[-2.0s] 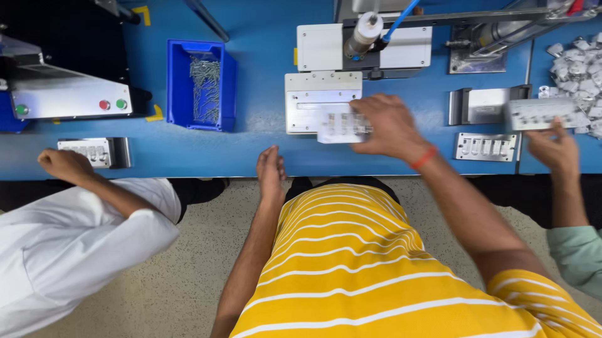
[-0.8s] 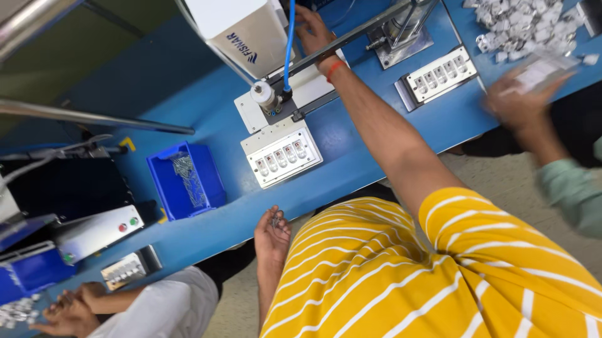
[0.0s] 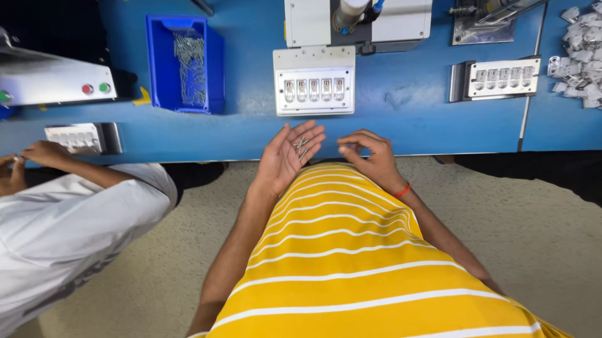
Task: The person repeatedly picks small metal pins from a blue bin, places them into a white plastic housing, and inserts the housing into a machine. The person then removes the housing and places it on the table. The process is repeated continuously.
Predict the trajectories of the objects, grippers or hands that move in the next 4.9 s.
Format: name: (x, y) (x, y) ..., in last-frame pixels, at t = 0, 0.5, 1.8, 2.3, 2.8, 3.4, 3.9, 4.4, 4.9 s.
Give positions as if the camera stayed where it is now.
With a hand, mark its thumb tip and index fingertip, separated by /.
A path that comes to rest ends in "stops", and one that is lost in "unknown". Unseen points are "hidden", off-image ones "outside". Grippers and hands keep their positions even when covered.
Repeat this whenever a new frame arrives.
bunch of small metal pins: (300, 146) (305, 152) (307, 139) (305, 140) (304, 144) (303, 141) (308, 136) (311, 134) (312, 149)
left hand: (286, 125)/(311, 124) (288, 128)/(315, 126) (301, 137)/(310, 124) (298, 132)/(311, 122) (286, 123)/(314, 119) (290, 124)/(313, 117) (303, 131)/(311, 123) (303, 130)/(308, 126) (310, 138)/(311, 138)
right hand: (342, 149)/(340, 140) (311, 155)/(301, 148) (312, 140)/(313, 132) (312, 136)/(313, 127) (310, 148)/(308, 138) (310, 147)/(309, 138) (316, 135)/(317, 128) (318, 135)/(316, 127) (326, 142)/(325, 137)

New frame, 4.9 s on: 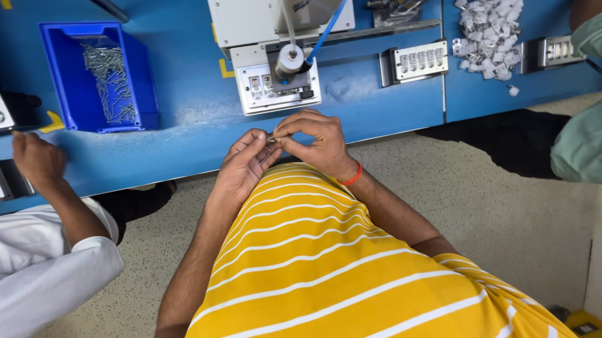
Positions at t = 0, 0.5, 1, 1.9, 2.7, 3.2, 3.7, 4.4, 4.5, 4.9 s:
bunch of small metal pins: (266, 147) (261, 149) (241, 150) (243, 145) (261, 143) (259, 147) (253, 148) (247, 142) (245, 143) (243, 149)
left hand: (262, 137)/(264, 137) (253, 129)/(264, 139) (230, 131)/(240, 141) (233, 127)/(241, 141) (255, 127)/(262, 141) (247, 134)/(258, 149) (241, 136)/(253, 148) (236, 132)/(249, 144) (233, 132)/(247, 144) (234, 139)/(244, 153)
right hand: (281, 139)/(279, 134) (310, 79)/(317, 75) (333, 94)/(333, 89) (335, 93)/(333, 89) (339, 68)/(338, 65) (338, 55)/(338, 50) outside outside outside (308, 2)/outside

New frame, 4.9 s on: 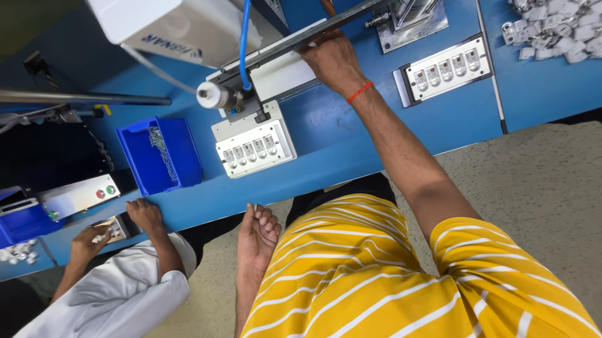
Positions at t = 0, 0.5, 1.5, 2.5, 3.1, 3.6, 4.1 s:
bunch of small metal pins: (258, 212) (247, 209) (259, 214) (258, 216) (267, 212) (270, 213) (279, 217)
left hand: (249, 204)/(258, 216) (239, 199)/(246, 212) (252, 200)/(257, 213) (250, 203)/(256, 217) (260, 200)/(268, 212) (262, 195)/(275, 207) (269, 202)/(278, 191)
right hand: (303, 52)/(302, 49) (320, 58)/(322, 57) (297, 144)/(296, 139) (297, 145)/(296, 142) (267, 210)/(263, 198) (271, 199)/(271, 195) (284, 155)/(282, 150)

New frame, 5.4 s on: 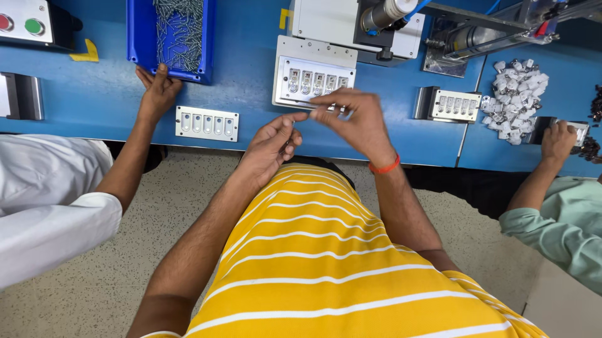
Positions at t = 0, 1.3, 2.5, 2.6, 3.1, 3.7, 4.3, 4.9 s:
bunch of small metal pins: (287, 141) (276, 131) (281, 137) (278, 139) (276, 137) (283, 140) (282, 139) hidden
left hand: (288, 120)/(303, 121) (281, 114)/(283, 114) (281, 117)/(290, 112) (281, 124)/(286, 114) (279, 136)/(277, 103) (288, 147)/(281, 85) (287, 149)/(283, 84) (268, 136)/(259, 87)
right hand: (314, 116)/(313, 103) (324, 87)/(328, 79) (311, 98)/(312, 92) (313, 89)/(315, 82) (306, 85)/(307, 77) (291, 141)/(293, 130) (293, 144)/(287, 138) (305, 80)/(310, 72)

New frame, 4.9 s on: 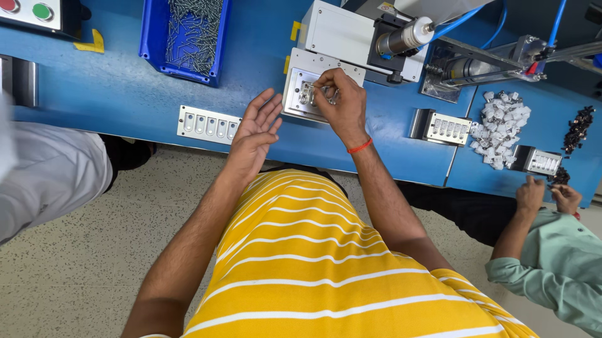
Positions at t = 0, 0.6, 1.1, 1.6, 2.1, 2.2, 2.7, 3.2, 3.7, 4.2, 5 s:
five-slot metal plate loaded with white housings: (325, 98) (320, 93) (287, 76) (184, 35) outside stops
five-slot metal plate loaded with white housings: (449, 129) (449, 129) (449, 129) (449, 129) (449, 129) (449, 129) (449, 129) (443, 136) (382, 136) (329, 104) (318, 94)
empty five-slot metal plate: (210, 126) (210, 126) (210, 126) (210, 126) (217, 121) (238, 126) (432, 170) stops
left hand: (275, 140)/(271, 91) (262, 134)/(256, 92) (230, 141)/(220, 109) (190, 258)/(202, 214) outside/(265, 313) (246, 334)/(294, 294) (345, 259)/(385, 228) (429, 300)/(472, 269) (334, 174)/(345, 142) (282, 150)/(280, 110) (278, 152)/(271, 119)
right hand: (315, 90)/(322, 82) (303, 99)/(317, 71) (296, 105)/(298, 55) (176, 63)/(165, 9) (232, 142)/(221, 121) (254, 146)/(244, 126) (425, 180)/(429, 167) (418, 146)/(427, 117) (364, 154)/(372, 115) (313, 130)/(323, 84) outside

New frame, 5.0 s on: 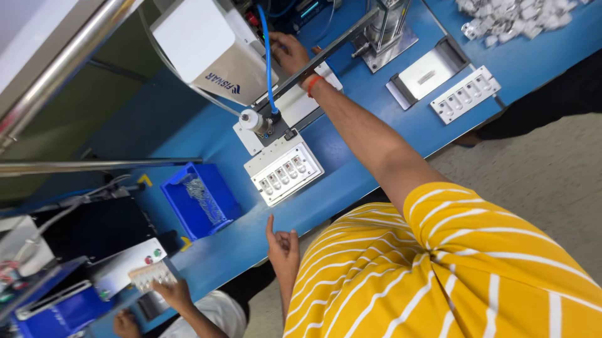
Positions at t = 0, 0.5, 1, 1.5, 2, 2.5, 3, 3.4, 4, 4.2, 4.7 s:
bunch of small metal pins: hidden hidden hidden (203, 216) (201, 210) (194, 218) (221, 227) (282, 218) (285, 194) (287, 199) hidden
left hand: (293, 232)/(270, 216) (230, 231)/(225, 224) (221, 203)/(204, 194) (190, 205)/(194, 206) (187, 203)/(189, 192) (180, 214)/(183, 198) (213, 220)/(212, 207) (280, 210)/(285, 199) (281, 193)/(285, 184) (287, 197)/(289, 188) (290, 200)/(294, 197)
right hand: (273, 48)/(266, 32) (327, 123)/(336, 128) (347, 183)/(345, 184) (355, 180)/(354, 181) (350, 172)/(349, 173) (350, 168)/(349, 170) (347, 171)/(346, 173) (317, 208)/(314, 204) (276, 212)/(264, 207) (281, 213)/(268, 209) (265, 222)/(257, 219)

